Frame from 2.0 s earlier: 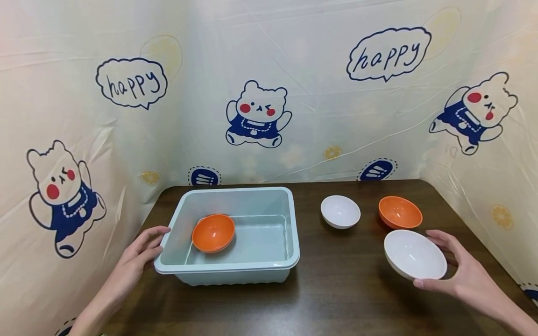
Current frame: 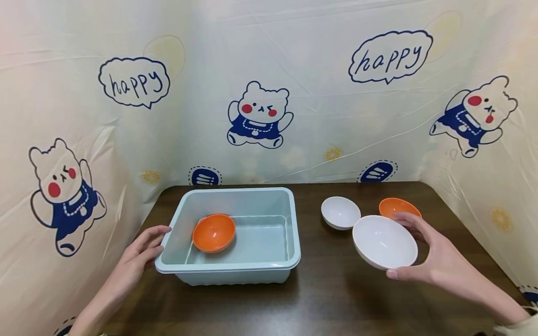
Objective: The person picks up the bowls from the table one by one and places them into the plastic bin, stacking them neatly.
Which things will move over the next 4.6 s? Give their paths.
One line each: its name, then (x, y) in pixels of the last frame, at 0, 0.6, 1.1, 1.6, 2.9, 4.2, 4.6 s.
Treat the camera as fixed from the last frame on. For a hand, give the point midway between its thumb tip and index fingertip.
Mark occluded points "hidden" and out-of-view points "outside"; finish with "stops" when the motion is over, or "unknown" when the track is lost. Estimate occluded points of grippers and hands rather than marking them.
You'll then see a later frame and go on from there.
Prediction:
white bowl: (384, 243) (368, 235) (350, 227) (333, 220) (293, 209) (241, 213) (229, 214)
right hand: (383, 244) (366, 234) (346, 225) (330, 217) (289, 207) (235, 210) (225, 211)

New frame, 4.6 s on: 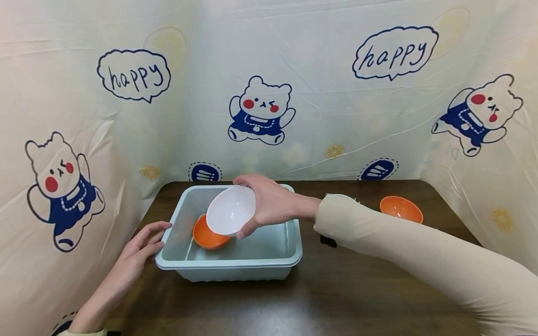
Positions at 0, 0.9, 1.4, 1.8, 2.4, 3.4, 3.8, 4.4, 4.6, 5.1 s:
white bowl: (231, 211) (213, 210) (209, 213) (205, 216) (206, 218) (206, 222) stops
right hand: (226, 208) (208, 207) (203, 208) (200, 211) (201, 214) (202, 220) (204, 222) (204, 225) stops

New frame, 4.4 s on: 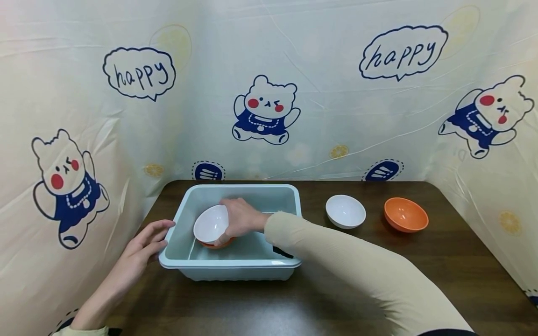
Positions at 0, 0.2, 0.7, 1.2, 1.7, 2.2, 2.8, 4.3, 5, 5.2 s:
right hand: (208, 224) (207, 225) (207, 227) (208, 229) (208, 230) (207, 229) (209, 230) (205, 225) (228, 226) (234, 229)

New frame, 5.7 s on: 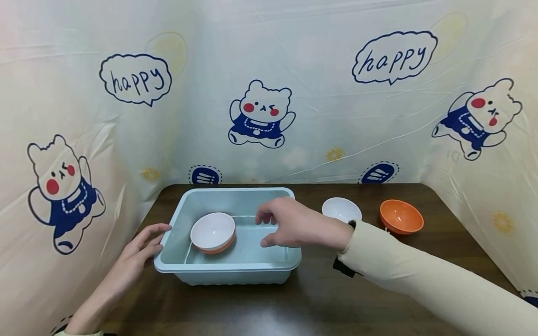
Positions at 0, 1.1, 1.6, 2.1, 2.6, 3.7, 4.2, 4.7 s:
right hand: (251, 236) (302, 239) (317, 246) (327, 238) (340, 222) (339, 214) stops

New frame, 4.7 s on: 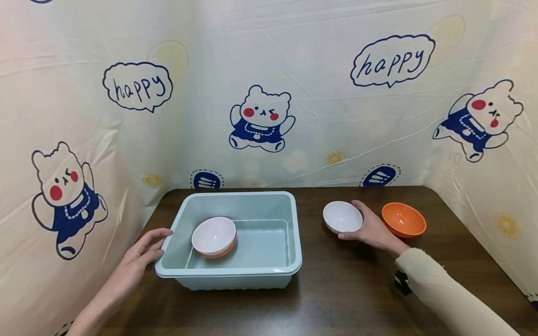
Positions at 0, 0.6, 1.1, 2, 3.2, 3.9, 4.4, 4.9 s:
white bowl: (343, 217) (344, 219) (346, 223) (351, 228) (353, 229) (353, 227) (346, 225) (335, 223)
right hand: (339, 217) (340, 218) (343, 221) (347, 226) (349, 226) (349, 224) (344, 223) (334, 221)

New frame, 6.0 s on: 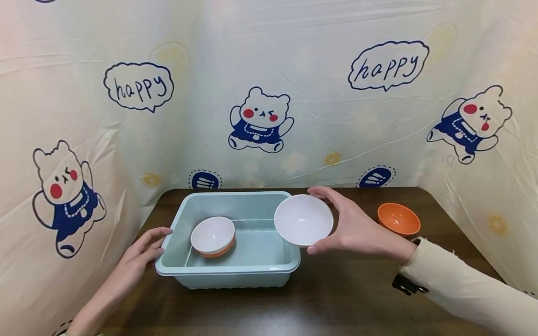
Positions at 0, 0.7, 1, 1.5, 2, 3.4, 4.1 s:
white bowl: (303, 220) (283, 219) (278, 219) (269, 217) (253, 213) (220, 213) (213, 211)
right hand: (300, 219) (280, 216) (275, 217) (264, 214) (249, 210) (215, 209) (208, 207)

